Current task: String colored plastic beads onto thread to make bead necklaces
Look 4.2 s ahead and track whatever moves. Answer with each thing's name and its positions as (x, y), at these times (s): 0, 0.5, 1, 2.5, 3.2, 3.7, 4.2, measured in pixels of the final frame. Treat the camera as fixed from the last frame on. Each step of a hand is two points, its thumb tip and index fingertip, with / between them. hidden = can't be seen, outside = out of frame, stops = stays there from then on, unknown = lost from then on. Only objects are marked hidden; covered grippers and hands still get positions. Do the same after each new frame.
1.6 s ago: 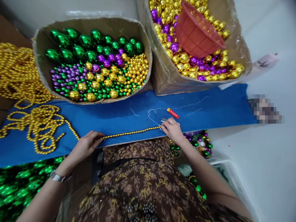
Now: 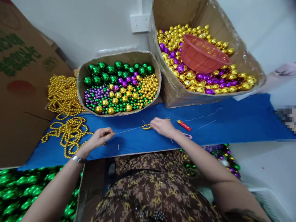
short gold bead strand: (147, 127) (189, 113) (189, 113) (189, 113) (184, 117) (189, 138) (187, 140)
pink thread snips: (186, 136) (186, 136) (186, 136) (163, 121) (262, 137) (236, 153) (222, 148)
left hand: (115, 133)/(110, 138) (105, 128)/(103, 130) (108, 128)/(106, 130) (118, 125)/(118, 123) (193, 131)/(196, 134) (194, 141)/(194, 143) (204, 139)/(203, 142)
right hand: (150, 125)/(150, 126) (158, 126)/(158, 125) (190, 148)/(193, 150) (166, 121)/(164, 119) (216, 135)/(211, 137) (225, 150)/(213, 144) (211, 145)/(204, 142)

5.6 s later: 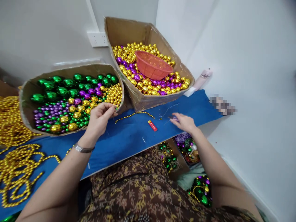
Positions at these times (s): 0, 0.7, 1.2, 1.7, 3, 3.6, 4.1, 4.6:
pink thread snips: (175, 119) (165, 132) stops
long beading needle: (167, 121) (148, 127) (125, 134) (121, 135) (123, 149) (117, 152) (150, 82) (120, 108)
left hand: (115, 107)/(114, 109) (122, 132)/(122, 133) (120, 133)/(121, 134) (118, 134)/(120, 134) (118, 129)/(117, 132) (116, 128)/(114, 129) (109, 130)/(109, 132) (87, 120)/(89, 120)
right hand: (171, 119)/(173, 113) (169, 123)/(167, 123) (131, 139)/(128, 138) (127, 140)/(125, 140) (123, 140)/(117, 136) (119, 140)/(111, 142) (143, 90)/(143, 93) (126, 115)/(123, 115)

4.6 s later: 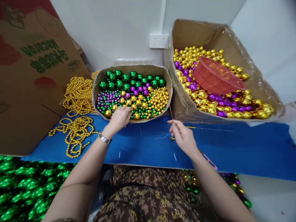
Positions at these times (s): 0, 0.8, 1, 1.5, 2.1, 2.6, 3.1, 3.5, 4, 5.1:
long beading needle: (172, 115) (146, 127) (146, 127) (147, 126) (149, 127) (153, 124) (148, 125) (149, 128) (149, 130) (153, 132)
small green bead: hidden (135, 117) (135, 117) (136, 116) (139, 119) (158, 129) (156, 132) stops
large gold bead: hidden hidden hidden hidden hidden (139, 114) (134, 116) (141, 122) (140, 124) (149, 127)
left hand: (132, 114)/(133, 113) (135, 116)/(137, 114) (135, 116)/(136, 114) (136, 115)/(135, 113) (139, 117)/(139, 114) (141, 117)/(142, 112) (133, 115)/(135, 111) (141, 123)/(143, 115) (142, 124)/(142, 118) (136, 116)/(137, 110)
right hand: (173, 124)/(168, 122) (156, 137)/(152, 135) (156, 137)/(152, 135) (159, 137)/(155, 134) (159, 136)/(155, 133) (162, 133)/(158, 131) (160, 136)/(157, 133) (158, 136)/(154, 134) (157, 138)/(153, 136) (158, 136)/(154, 137)

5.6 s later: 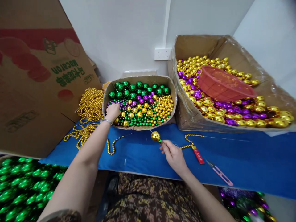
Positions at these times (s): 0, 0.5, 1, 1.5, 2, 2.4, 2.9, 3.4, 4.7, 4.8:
long beading needle: (158, 139) (149, 134) (150, 135) (156, 136) (148, 136) (153, 131) (154, 134) (157, 137) (158, 142) (157, 142)
small purple bead: hidden (139, 122) (144, 131) (154, 135) hidden hidden hidden hidden hidden hidden
large green bead: hidden hidden hidden hidden (134, 92) (139, 101) (142, 118) (149, 129) (148, 135) (148, 135)
left hand: (122, 106)/(121, 106) (138, 122)/(139, 119) (147, 132)/(146, 128) (154, 134)/(155, 133) (138, 92)/(133, 92) (138, 97)/(137, 95) (141, 116)/(138, 114) (153, 133)/(146, 120) (153, 142)/(144, 128) (153, 143)/(144, 128)
right hand: (163, 144)/(160, 145) (163, 146)/(159, 144) (164, 147)/(160, 143) (160, 143)/(157, 137) (159, 143)/(154, 141) (163, 142)/(158, 139) (164, 145)/(159, 142) (164, 145)/(159, 142) (164, 148)/(159, 146) (164, 149)/(159, 146)

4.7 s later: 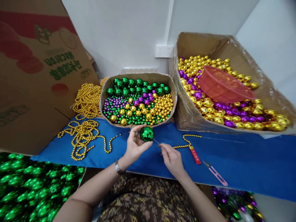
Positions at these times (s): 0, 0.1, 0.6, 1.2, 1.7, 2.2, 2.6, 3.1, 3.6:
long beading needle: (156, 141) (156, 141) (158, 129) (162, 127) (156, 130) (156, 130) (154, 130) (152, 132) (161, 149)
large green bead: (147, 134) (147, 134) (163, 136) (166, 135) (161, 137) (160, 137) (159, 138) (156, 138) (156, 146)
small gold bead: hidden hidden hidden (158, 117) (150, 120) (148, 122) (146, 122) (149, 127) (150, 142)
left hand: (152, 142)/(143, 127) (152, 142)/(143, 127) (153, 118)/(155, 115) (160, 118)/(161, 117) (150, 119)/(151, 119) (147, 122)/(151, 119) (145, 120)/(149, 119) (148, 127)/(150, 124) (148, 140)/(148, 141)
right hand: (163, 148)/(158, 145) (163, 148)/(158, 145) (168, 145)/(163, 143) (172, 145)/(167, 143) (168, 146)/(164, 145) (168, 146)/(164, 145) (167, 147)/(163, 145) (164, 147)/(161, 145) (161, 149)/(159, 145)

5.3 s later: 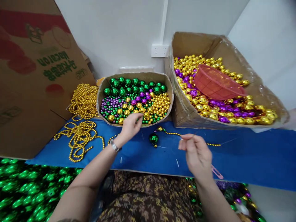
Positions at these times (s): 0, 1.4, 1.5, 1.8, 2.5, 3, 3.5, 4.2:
long beading needle: (178, 135) (151, 136) (151, 136) (151, 137) (151, 133) (149, 134) (146, 133) (149, 130)
large purple bead: hidden (141, 128) (142, 128) (142, 130) (156, 138) (155, 139) (154, 139) (157, 138)
small green bead: hidden hidden hidden hidden hidden hidden (137, 124) (152, 133)
left hand: (142, 119)/(145, 115) (144, 129)/(143, 123) (144, 130)/(142, 124) (145, 131)/(143, 125) (143, 133)/(143, 124) (129, 122)/(130, 123) (137, 122)/(138, 120) (141, 120)/(141, 115)
right hand: (188, 140)/(179, 136) (161, 145)/(156, 142) (161, 145)/(155, 143) (160, 146)/(155, 143) (162, 146)/(158, 143) (161, 145)/(157, 142) (160, 146)/(155, 143) (162, 145)/(158, 142)

